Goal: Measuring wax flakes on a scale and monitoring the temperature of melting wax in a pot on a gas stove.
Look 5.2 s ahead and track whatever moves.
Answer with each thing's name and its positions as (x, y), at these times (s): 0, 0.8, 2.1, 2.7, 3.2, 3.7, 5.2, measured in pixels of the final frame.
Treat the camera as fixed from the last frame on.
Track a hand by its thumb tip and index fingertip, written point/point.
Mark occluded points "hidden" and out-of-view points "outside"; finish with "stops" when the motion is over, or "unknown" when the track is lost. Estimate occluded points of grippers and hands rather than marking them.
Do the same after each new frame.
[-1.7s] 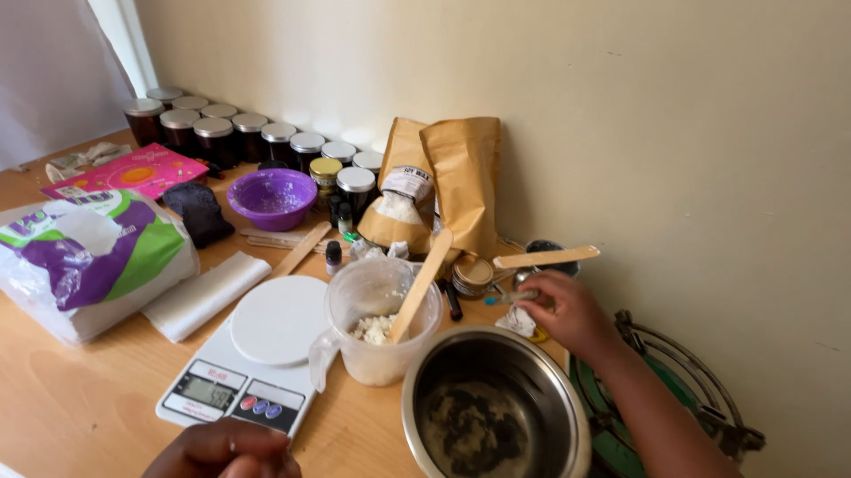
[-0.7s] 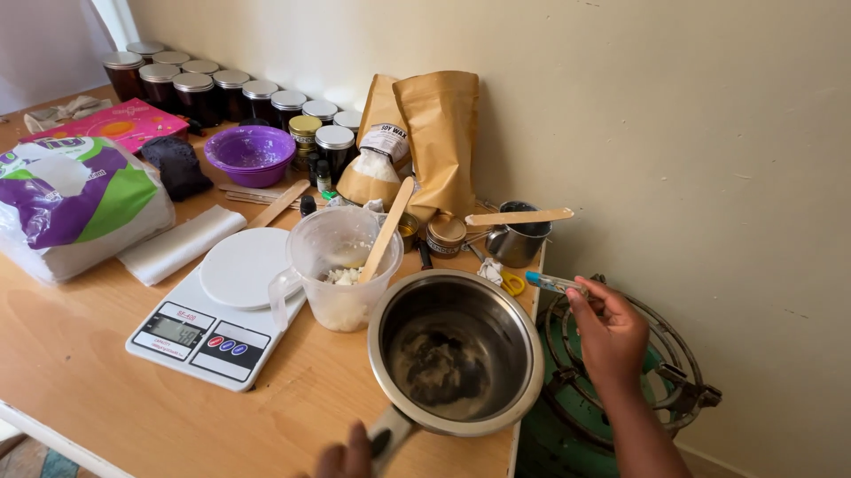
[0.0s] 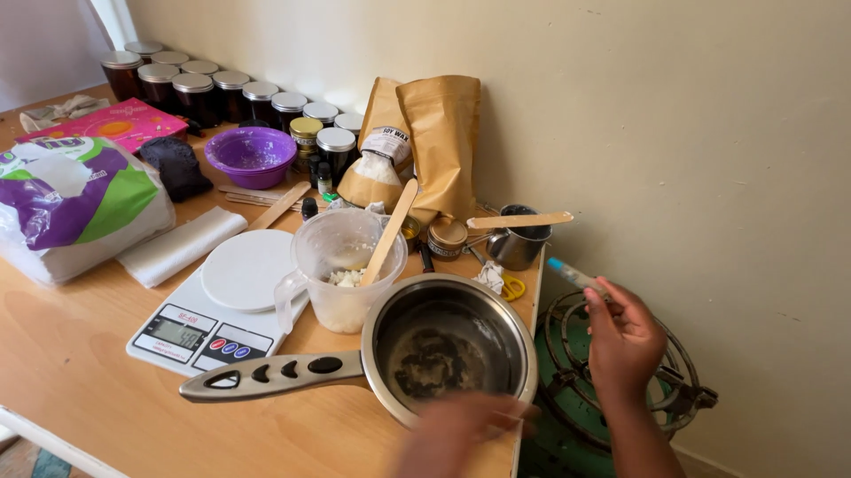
clear lighter with blue end: (577, 278) (581, 357) (579, 356) (580, 353) (591, 366) (674, 353) hidden
left hand: (523, 430)/(531, 407) (586, 368)/(593, 371) (586, 365)/(581, 389) (586, 363)/(582, 388) (579, 358)/(591, 388) (588, 365)/(609, 412) (362, 406)/(334, 406)
right hand: (589, 294)/(601, 279) (584, 407)/(590, 379) (606, 408)/(608, 415) (593, 400)/(621, 427) (613, 362)/(590, 354) (685, 323)/(652, 351) (551, 316)/(526, 333)

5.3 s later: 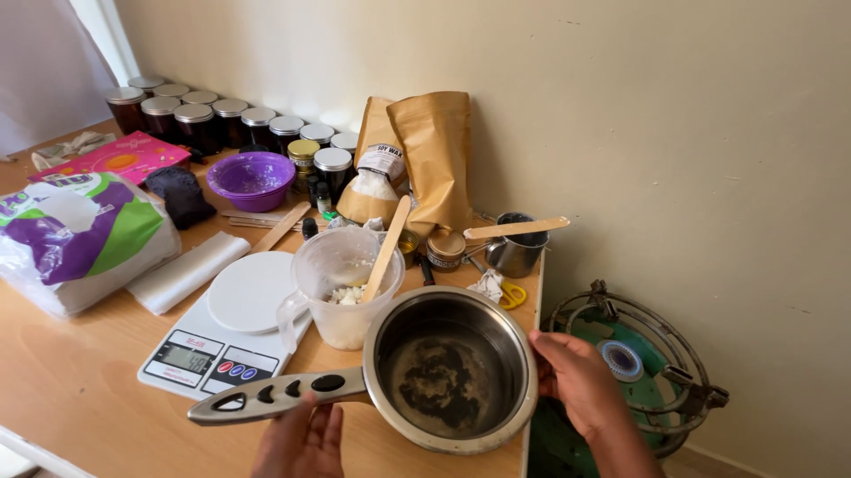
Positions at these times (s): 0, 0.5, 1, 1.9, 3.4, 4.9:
steel saucepan: (449, 370) (503, 359) (630, 334) (653, 322) stops
left hand: (311, 395)/(298, 385) (343, 379)/(345, 369) (507, 320)/(502, 307) (563, 334)/(554, 302) (569, 330)/(561, 305) (457, 335)/(502, 343)
right hand: (535, 331)/(524, 348) (588, 336)/(578, 324) (710, 330)/(709, 322) (724, 330)/(721, 322) (730, 334)/(725, 328) (502, 392)/(474, 349)

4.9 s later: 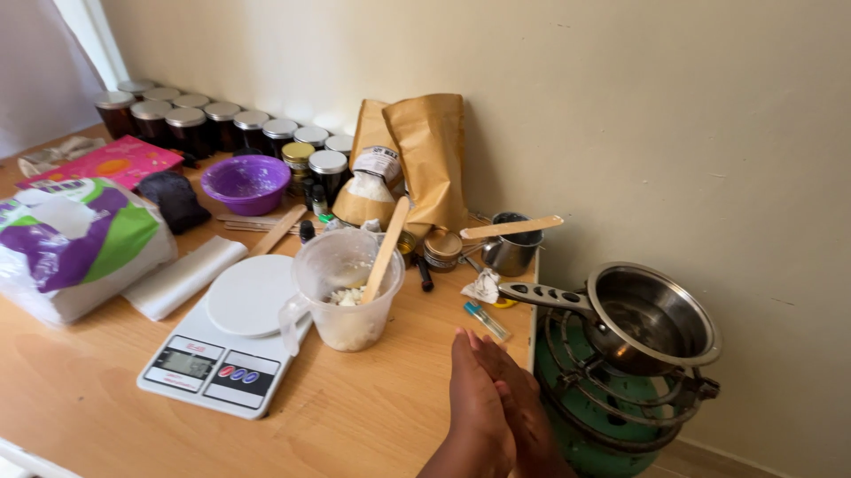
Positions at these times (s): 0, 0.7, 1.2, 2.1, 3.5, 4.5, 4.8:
clear plastic measuring jug: (347, 288) (347, 288) (358, 295) (304, 235) (181, 243) stops
wooden stirring stick: (386, 250) (386, 250) (406, 275) (286, 262) (195, 258) stops
dark cloth: (174, 199) (174, 199) (174, 199) (174, 199) (174, 199) (153, 63) (277, 150)
left hand: (458, 331)/(501, 338) (272, 294)/(274, 290) (293, 305)/(286, 350) (226, 273)/(241, 272) (143, 226)/(151, 220) (147, 55)/(129, 69) (278, 118)/(287, 142)
right hand: (503, 385)/(475, 345) (459, 378)/(463, 391) (424, 263)/(438, 245) (449, 346)/(448, 321) (442, 359)/(437, 364) (451, 370)/(451, 368) (495, 345)/(451, 314)

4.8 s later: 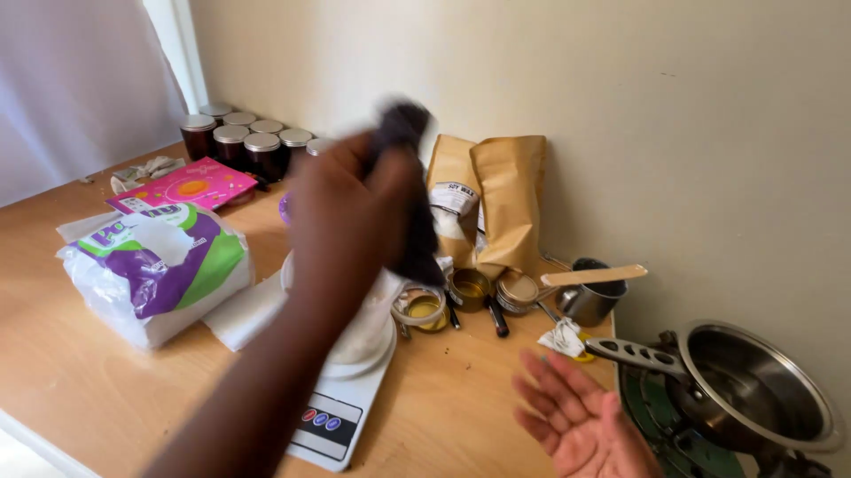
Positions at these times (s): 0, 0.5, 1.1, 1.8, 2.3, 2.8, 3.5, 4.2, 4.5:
dark cloth: (408, 197) (540, 413) (535, 437) (461, 423) (495, 443) (465, 446) (504, 417) outside (500, 477)
left hand: (407, 164)/(414, 188) (592, 475)/(583, 451) (534, 408)/(502, 463) (421, 344)/(443, 360) (435, 348)/(448, 374) (449, 362)/(445, 383) (439, 345)/(440, 381) (430, 347)/(411, 385) (429, 346)/(413, 384)
right hand: (608, 398)/(549, 359) (603, 410)/(545, 418) (569, 423)/(575, 436) (422, 465)/(403, 402) (454, 467)/(485, 393) outside/(407, 424) (465, 421)/(476, 364) outside/(457, 464) unknown

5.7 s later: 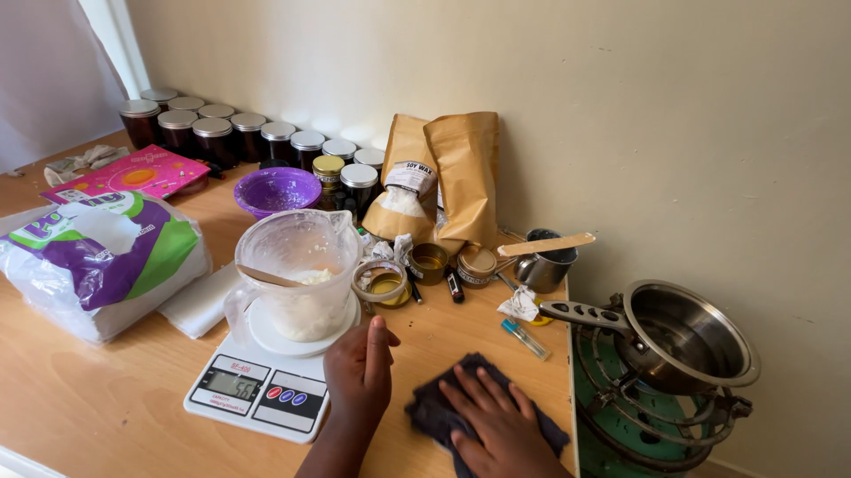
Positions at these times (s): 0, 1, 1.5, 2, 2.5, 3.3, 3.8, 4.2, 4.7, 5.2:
dark cloth: (479, 413) (461, 403) (513, 328) (454, 356) (396, 248) (232, 218) (216, 220) stops
crumpled white tissue: (519, 304) (519, 304) (519, 304) (519, 304) (519, 304) (519, 304) (519, 304) (520, 301) (451, 325) (459, 309)
left hand: (378, 322)/(400, 350) (400, 321)/(421, 348) (502, 384)/(508, 360) (465, 328)/(484, 328) (350, 186)/(372, 203) (228, 184)/(191, 175) (86, 143)/(84, 152) (443, 291)/(482, 313) (449, 295)/(458, 288) (423, 288)/(468, 278)
right hand: (452, 433)/(441, 382) (459, 431)/(444, 401) (525, 329)/(508, 323) (467, 341)/(468, 299) (452, 442)/(444, 391) unknown

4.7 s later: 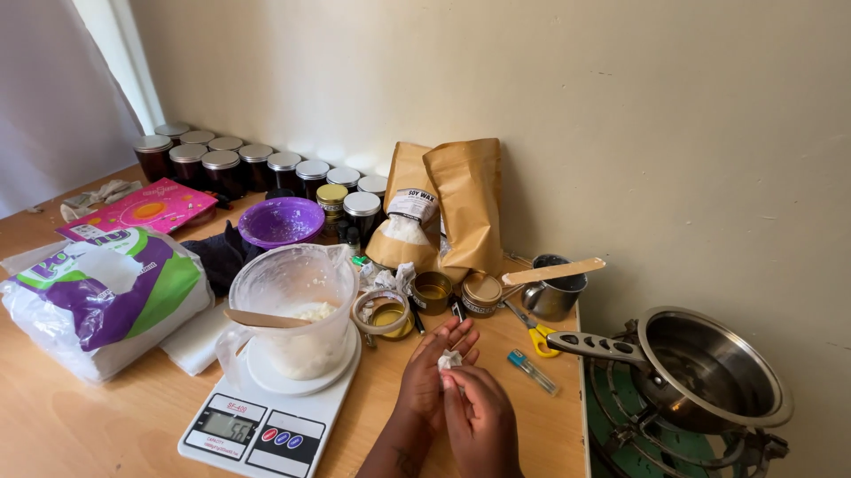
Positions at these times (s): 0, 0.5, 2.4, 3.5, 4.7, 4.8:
crumpled white tissue: (451, 360) (459, 342) hidden outside (472, 418) (466, 412)
left hand: (447, 330)/(457, 321) (420, 323)/(466, 311) (358, 326)/(390, 346) (418, 339)/(416, 377) (414, 328)/(423, 363) (425, 327)/(445, 349)
right hand: (448, 382)/(442, 372) (444, 371)/(439, 332) unknown

